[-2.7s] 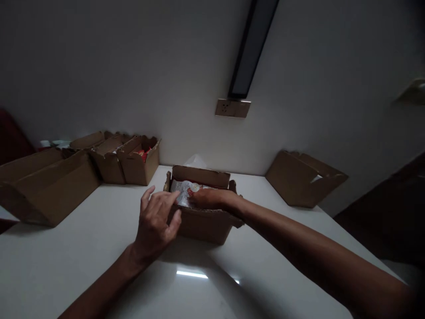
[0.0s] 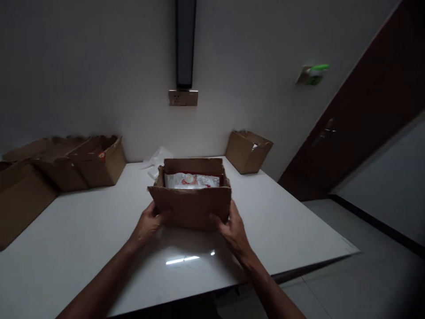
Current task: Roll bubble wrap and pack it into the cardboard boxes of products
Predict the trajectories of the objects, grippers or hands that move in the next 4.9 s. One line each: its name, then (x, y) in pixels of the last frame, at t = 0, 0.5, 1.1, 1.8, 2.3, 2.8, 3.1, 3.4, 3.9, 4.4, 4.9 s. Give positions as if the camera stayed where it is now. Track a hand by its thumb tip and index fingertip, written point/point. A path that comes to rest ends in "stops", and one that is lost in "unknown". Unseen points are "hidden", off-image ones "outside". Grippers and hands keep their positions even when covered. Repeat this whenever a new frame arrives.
cardboard box of white snack packets: (193, 196) (302, 221) (284, 183) (268, 178) stops
cardboard box of red snack packets: (101, 161) (101, 161) (101, 161) (101, 161) (101, 161) (101, 161) (101, 161) (104, 157) (119, 203) (126, 201) (133, 187)
left hand: (174, 208)/(170, 200) (255, 207)/(253, 196) (267, 219)/(268, 201) (269, 213)/(263, 191) (231, 260)/(232, 240) (118, 219)/(122, 202) (110, 157)/(102, 141) (108, 154)/(110, 149) (59, 242)/(43, 224) (112, 229)/(100, 220) (119, 210)/(108, 205)
right hand: (213, 213)/(222, 192) (302, 244)/(323, 237) (285, 211)/(300, 199) (281, 217)/(292, 205) unknown

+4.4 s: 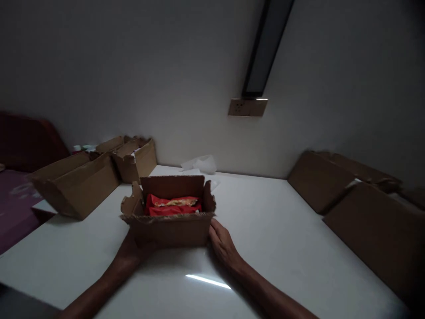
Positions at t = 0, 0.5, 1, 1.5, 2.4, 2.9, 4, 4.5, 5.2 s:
cardboard box of red snack packets: (171, 214) (179, 200) (178, 199) (179, 203) (179, 203) (179, 203) (179, 203) (179, 203) (184, 200)
bubble wrap sheet: hidden hidden (259, 206) (250, 257) (242, 288) (245, 295) (230, 300) (242, 312) (189, 188)
left hand: (155, 239)/(145, 224) (163, 220)/(153, 209) (161, 222)/(153, 208) (186, 292)/(195, 274) outside/(233, 297) outside/(249, 317) (218, 300)/(220, 269) (199, 272)/(203, 248) (151, 221)/(160, 217)
right hand: (208, 224)/(199, 225) (213, 184)/(214, 180) (283, 208)/(279, 210) (302, 285)/(293, 266) outside/(255, 302) outside (245, 307)/(243, 298) outside/(252, 312) (196, 182)/(197, 185)

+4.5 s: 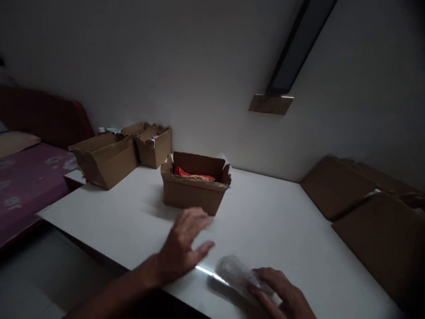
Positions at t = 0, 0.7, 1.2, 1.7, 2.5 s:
bubble wrap sheet: (240, 277) (204, 173) (190, 186) (198, 174) (184, 182)
left hand: (209, 239)/(214, 220) (170, 196)/(178, 193) (170, 195)/(177, 191) stops
right hand: (255, 284)/(250, 279) (213, 168)/(212, 171) (195, 184)/(190, 190) (201, 170)/(196, 169) (182, 183)/(195, 194)

